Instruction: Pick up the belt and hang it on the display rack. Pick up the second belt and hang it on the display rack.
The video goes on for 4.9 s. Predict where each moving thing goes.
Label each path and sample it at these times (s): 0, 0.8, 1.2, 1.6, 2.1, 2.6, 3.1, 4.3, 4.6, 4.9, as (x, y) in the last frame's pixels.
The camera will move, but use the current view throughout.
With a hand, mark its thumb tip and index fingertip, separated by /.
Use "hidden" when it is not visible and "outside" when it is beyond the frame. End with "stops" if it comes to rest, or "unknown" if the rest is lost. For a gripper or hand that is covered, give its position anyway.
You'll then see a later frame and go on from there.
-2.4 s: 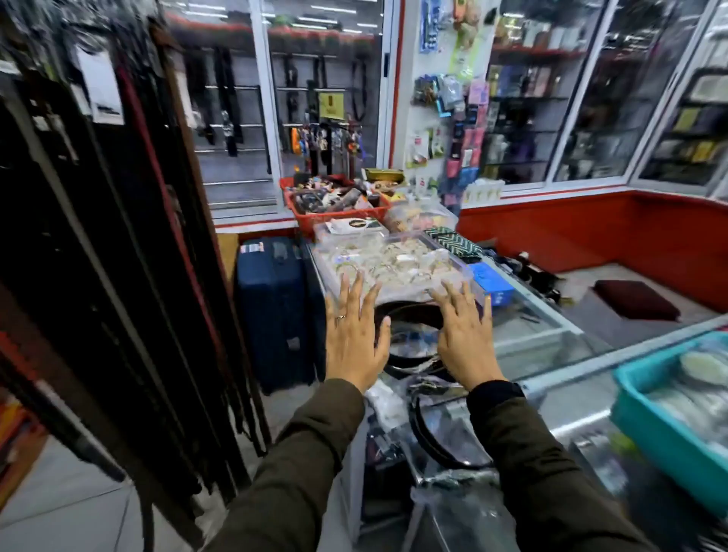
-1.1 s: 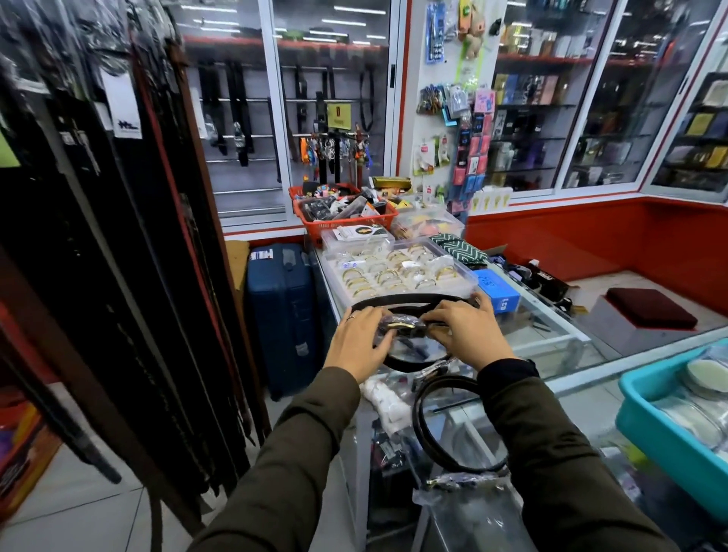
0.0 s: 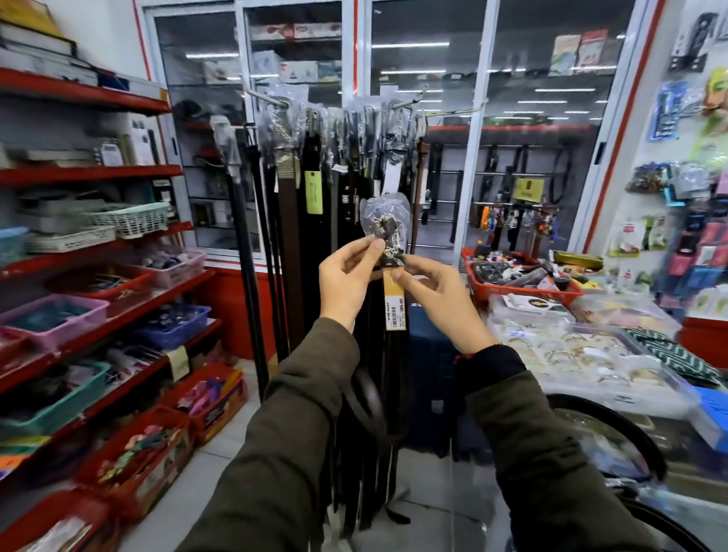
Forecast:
brown belt with ornate buckle: (392, 341) (296, 261) (260, 233) (254, 230) (275, 237) (282, 269) stops
dark brown belt with silver buckle: (662, 526) (662, 526) (662, 526) (662, 526) (662, 526) (662, 526) (662, 526) (618, 551) (588, 504) (508, 434)
left hand: (380, 246)/(377, 240) (266, 154)/(268, 151) (238, 112)/(242, 116) (246, 122)/(250, 127) (261, 155)/(250, 130) (352, 259)/(345, 224) (478, 363)/(473, 328) outside (549, 444)/(559, 413) (477, 346)/(476, 342)
right hand: (394, 273)/(392, 261) (286, 163)/(289, 159) (256, 126)/(260, 126) (259, 132)/(269, 127) (306, 165)/(302, 150) (378, 261)/(385, 231) (508, 374)/(518, 341) outside (576, 480)/(574, 473) (496, 369)/(497, 365)

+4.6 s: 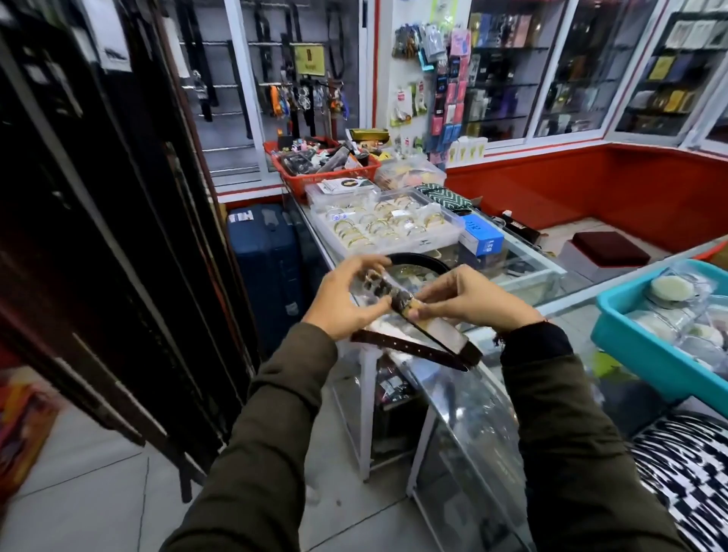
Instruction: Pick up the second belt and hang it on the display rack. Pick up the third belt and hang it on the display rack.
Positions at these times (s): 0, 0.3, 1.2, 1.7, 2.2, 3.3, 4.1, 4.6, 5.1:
dark brown belt with silver buckle: (427, 332) (360, 308) (209, 270) (176, 247) (10, 223) outside outside stops
left hand: (389, 300)/(390, 271) (307, 237)/(305, 233) (129, 153)/(132, 152) (63, 95)/(67, 91) outside outside (220, 194)/(190, 154) (386, 273)/(378, 251) (416, 318)/(413, 302)
right hand: (413, 317)/(410, 312) (331, 253)/(331, 248) (140, 160)/(173, 183) (95, 109)/(105, 90) outside outside (250, 187)/(242, 154) (414, 271)/(407, 248) (436, 309)/(425, 306)

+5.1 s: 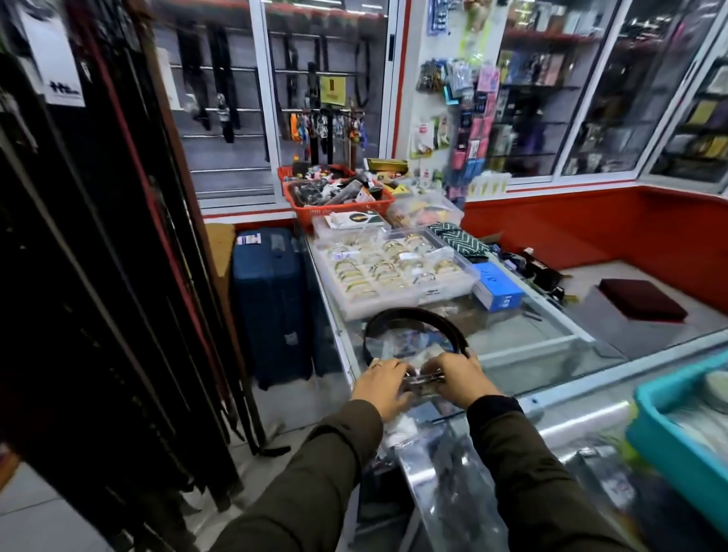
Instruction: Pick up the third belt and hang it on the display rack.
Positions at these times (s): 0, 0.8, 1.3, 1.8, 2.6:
black belt with silver buckle: (415, 347) (353, 408) (213, 427) (128, 299) (111, 161)
left hand: (411, 391)/(409, 369) (305, 304)/(293, 305) (208, 245)/(207, 250) (101, 131)/(96, 120) outside
right hand: (435, 380)/(423, 373) (323, 324)/(331, 325) (239, 280)/(234, 277) (154, 143)/(148, 125) outside

